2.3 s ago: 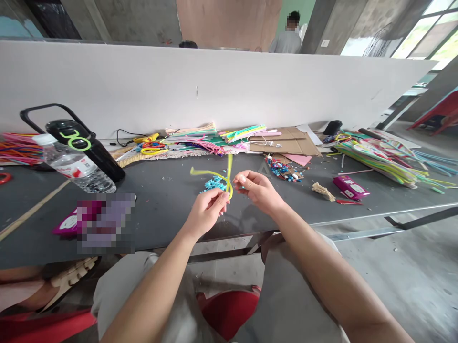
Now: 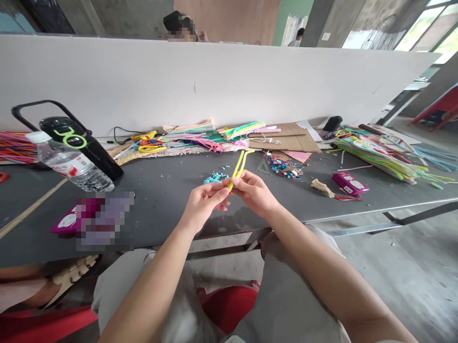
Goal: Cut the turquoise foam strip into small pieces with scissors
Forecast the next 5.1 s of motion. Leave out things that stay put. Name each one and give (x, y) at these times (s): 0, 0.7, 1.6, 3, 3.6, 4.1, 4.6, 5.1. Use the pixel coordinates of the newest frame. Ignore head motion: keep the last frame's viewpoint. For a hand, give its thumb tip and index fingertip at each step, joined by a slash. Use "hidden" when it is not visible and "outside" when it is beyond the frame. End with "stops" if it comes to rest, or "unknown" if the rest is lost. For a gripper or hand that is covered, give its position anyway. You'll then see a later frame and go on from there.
yellow pipe cleaner: (235, 175) (230, 180) (231, 179) (233, 181) (233, 180) (237, 182) (238, 181) (240, 187)
left hand: (230, 191)/(230, 188) (235, 199)/(229, 194) (233, 198)/(226, 204) (234, 201)/(221, 212) (229, 191)/(232, 197) (228, 190)/(228, 200) (228, 193)/(231, 201) (231, 195)/(232, 203)
right hand: (235, 180)/(236, 183) (229, 185)/(228, 188) (228, 185)/(232, 186) (232, 179)/(233, 184) (235, 181)/(236, 185) (233, 186)/(234, 187) (232, 187)/(234, 186) (233, 196)/(233, 196)

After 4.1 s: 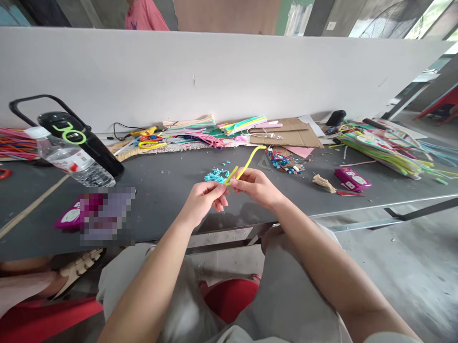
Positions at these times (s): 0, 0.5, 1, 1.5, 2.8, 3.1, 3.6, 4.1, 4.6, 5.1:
yellow pipe cleaner: (238, 177) (239, 176) (241, 182) (239, 180) (237, 181) (235, 181) (233, 183) (230, 188) stops
left hand: (228, 185)/(228, 195) (228, 188)/(232, 196) (231, 190)/(232, 198) (234, 195)/(234, 207) (236, 199)/(236, 200) (235, 198)/(233, 202) (234, 193)/(234, 195) (221, 178)/(221, 182) (221, 177)/(220, 181) (217, 176)/(214, 185)
right hand: (233, 181)/(234, 182) (232, 182)/(234, 181) (234, 191)/(234, 191) (232, 194)/(235, 188) (229, 193)/(229, 196) (229, 191)/(228, 194) (233, 180)/(234, 186) (227, 186)/(228, 190) (226, 186)/(224, 189) (224, 187)/(221, 193)

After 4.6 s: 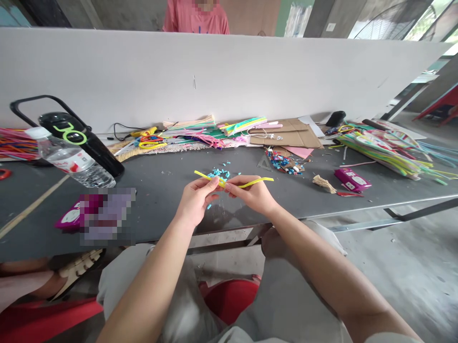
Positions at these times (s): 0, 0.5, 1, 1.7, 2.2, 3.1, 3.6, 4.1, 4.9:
yellow pipe cleaner: (230, 187) (229, 186) (238, 187) (235, 198) (237, 194) (234, 196) (234, 198) (233, 197) (229, 182)
left hand: (221, 178)/(220, 182) (217, 176)/(214, 186) (216, 186)/(211, 170) (231, 204)/(233, 197) (231, 199)/(232, 190) (227, 200)/(231, 198) (224, 196)/(226, 201) (228, 199)/(221, 205) (214, 175)/(218, 177)
right hand: (226, 186)/(225, 189) (224, 187)/(222, 194) (236, 188)/(238, 196) (235, 199)/(239, 207) (236, 195)/(239, 203) (233, 197)/(237, 205) (235, 198)/(240, 206) (235, 199)/(237, 204) (227, 182)/(228, 190)

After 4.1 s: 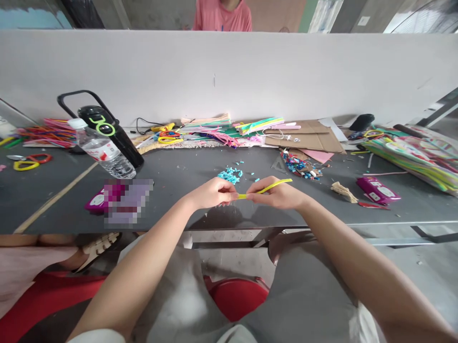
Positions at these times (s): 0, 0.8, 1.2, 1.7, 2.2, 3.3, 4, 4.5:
yellow pipe cleaner: (246, 196) (244, 180) (239, 183) (242, 183) (251, 194) (236, 196) (236, 191) (243, 200)
left hand: (241, 197)/(233, 203) (230, 172)/(233, 175) (232, 176)/(232, 180) (234, 179)/(230, 180) (244, 201)/(239, 210) (234, 200)/(230, 208) (236, 190)/(233, 202) (239, 201)/(237, 212)
right hand: (248, 198)/(250, 204) (242, 180)/(242, 189) (237, 183)/(236, 191) (241, 184)/(241, 192) (244, 198)/(245, 204) (242, 202)/(242, 207) (243, 199)/(243, 204) (244, 194)/(245, 198)

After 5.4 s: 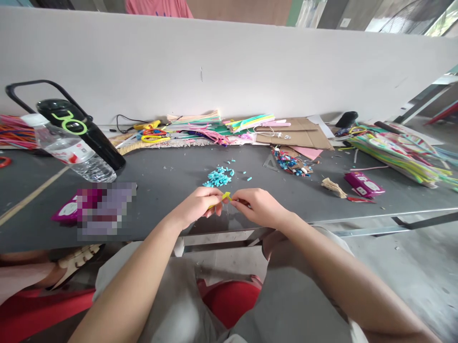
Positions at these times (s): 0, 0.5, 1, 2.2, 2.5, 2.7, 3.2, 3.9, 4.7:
yellow pipe cleaner: (227, 196) (228, 192) (232, 190) (234, 198) (234, 198) (230, 197) (224, 181) (227, 185) (211, 176)
left hand: (225, 197)/(227, 205) (221, 195)/(219, 203) (224, 200)/(221, 209) (229, 199)/(224, 211) (231, 198)/(225, 209) (233, 196)/(229, 201) (228, 186)/(230, 190) (230, 192)/(226, 199) (222, 179)/(221, 180)
right hand: (236, 202)/(235, 207) (241, 195)/(235, 198) (254, 177)/(247, 179) (240, 198)/(241, 204) (238, 198)/(237, 201) (234, 202)/(236, 208) (227, 194)/(228, 198) (234, 191)/(229, 195) (225, 192)/(220, 182)

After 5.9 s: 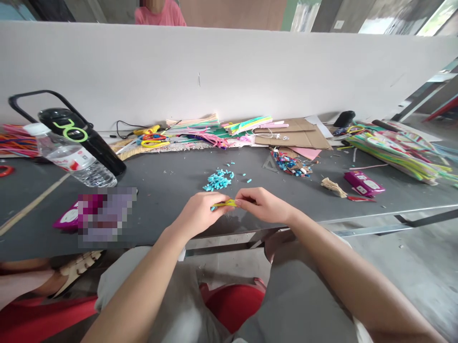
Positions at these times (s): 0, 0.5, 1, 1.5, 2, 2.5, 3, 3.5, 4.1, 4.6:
left hand: (233, 209)/(233, 204) (235, 208)/(233, 210) (236, 208)/(231, 211) (231, 207)/(235, 206) (237, 209)/(234, 216) (238, 209)/(230, 218) (238, 203)/(233, 216) (227, 200)/(223, 213) (232, 202)/(231, 210) (229, 195)/(228, 203)
right hand: (236, 202)/(240, 210) (237, 205)/(239, 212) (237, 202)/(241, 210) (237, 203)/(242, 211) (240, 206)/(242, 213) (240, 204)/(238, 209) (239, 198)/(238, 203) (232, 210)/(234, 215) (238, 208)/(230, 210) (237, 205)/(230, 208)

